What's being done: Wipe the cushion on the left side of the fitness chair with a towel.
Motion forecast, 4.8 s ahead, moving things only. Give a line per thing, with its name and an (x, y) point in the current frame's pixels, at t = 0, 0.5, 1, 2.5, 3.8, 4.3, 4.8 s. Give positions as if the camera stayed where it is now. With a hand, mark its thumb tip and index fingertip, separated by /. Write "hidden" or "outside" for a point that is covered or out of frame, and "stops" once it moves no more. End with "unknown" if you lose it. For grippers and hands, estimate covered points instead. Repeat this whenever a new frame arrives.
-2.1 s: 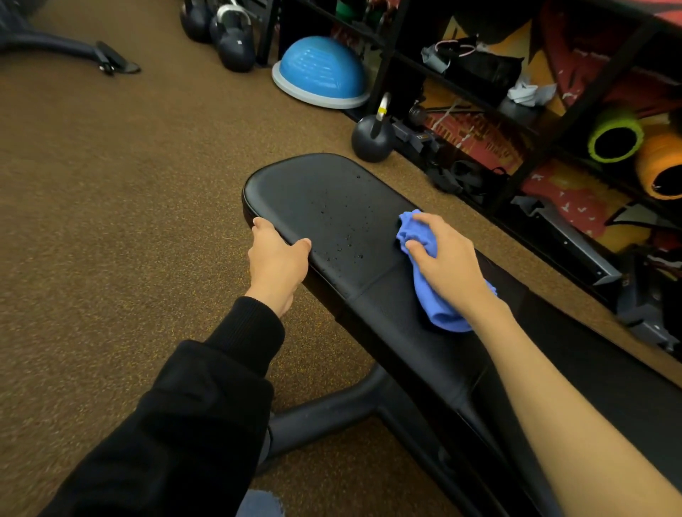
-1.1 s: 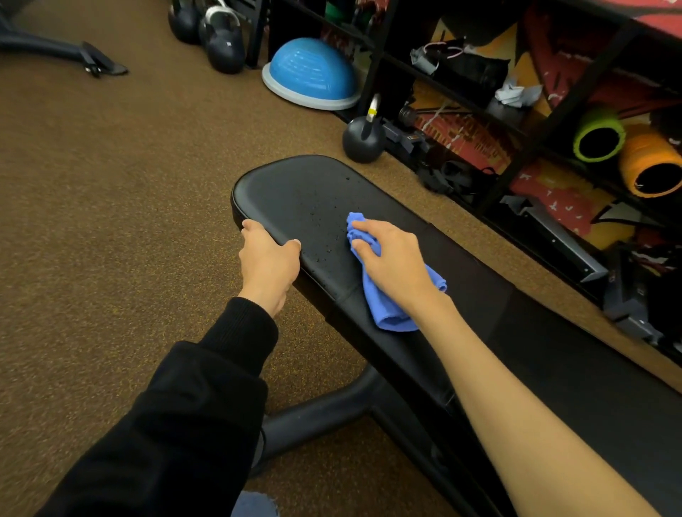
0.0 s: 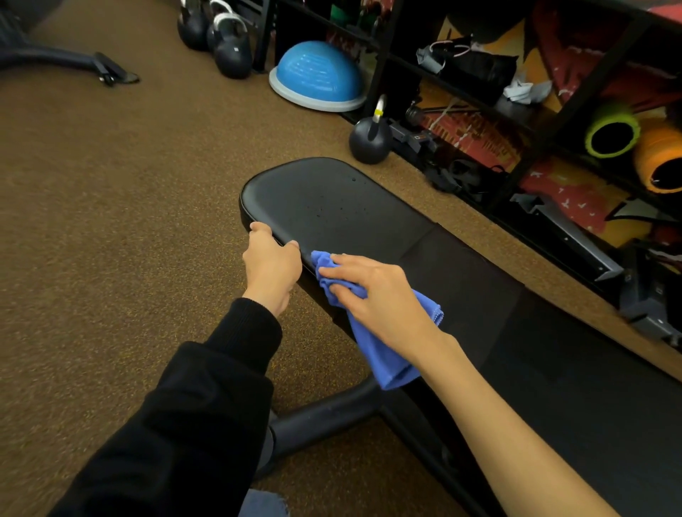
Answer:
blue towel: (378, 322) (369, 321) (358, 292) (411, 225) (383, 275) (379, 270) (393, 232)
left hand: (288, 239)/(262, 224) (272, 247)/(281, 237) (275, 245)/(281, 237) (299, 239)/(257, 219) (302, 240)/(260, 214) (419, 261)/(376, 217) (420, 214)/(410, 199)
right hand: (334, 287)/(322, 269) (327, 293)/(309, 282) (320, 257)/(308, 245) (395, 193)/(388, 195) (393, 213)/(401, 193) (439, 247)/(450, 233) (437, 248)/(445, 238)

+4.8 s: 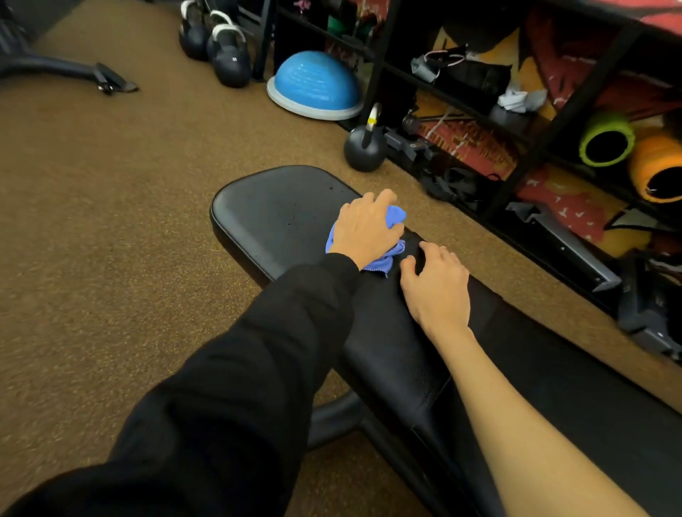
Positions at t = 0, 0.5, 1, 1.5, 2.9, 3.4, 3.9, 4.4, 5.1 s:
blue towel: (368, 241) (341, 260) (358, 253) (351, 228) (346, 212) (360, 225) (355, 215) (313, 227) (295, 232)
left hand: (395, 223)/(386, 207) (367, 238)/(367, 225) (385, 239)/(396, 227) (374, 206)/(381, 196) (368, 190)/(370, 185) (376, 207)/(386, 200) (375, 194)/(371, 191) (329, 208)/(339, 197) (310, 216)/(321, 203)

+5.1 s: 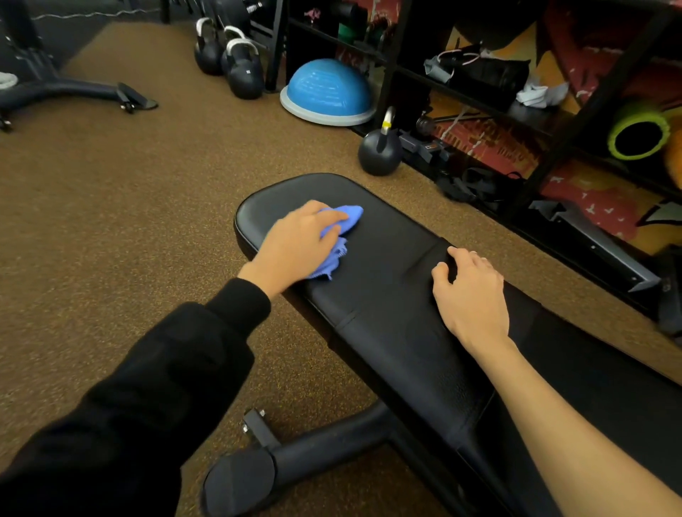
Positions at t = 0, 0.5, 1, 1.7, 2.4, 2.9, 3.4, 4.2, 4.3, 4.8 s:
blue towel: (320, 242) (315, 241) (276, 200) (291, 197) (342, 228) (361, 211) (341, 242) (386, 270) (411, 283) outside
left hand: (335, 224)/(345, 211) (337, 226)/(342, 211) (286, 180)/(287, 172) (299, 178)/(298, 169) (360, 215)/(370, 205) (391, 195)/(389, 193) (359, 226)/(369, 211) (402, 257)/(409, 247) (429, 268)/(435, 256) outside
right hand: (444, 264)/(452, 251) (444, 265)/(451, 253) (444, 265)/(452, 252) (442, 266)/(451, 251) (442, 265)/(451, 250) (444, 265)/(452, 252) (443, 265)/(451, 252) (602, 325)/(585, 294) (637, 355)/(615, 321) outside

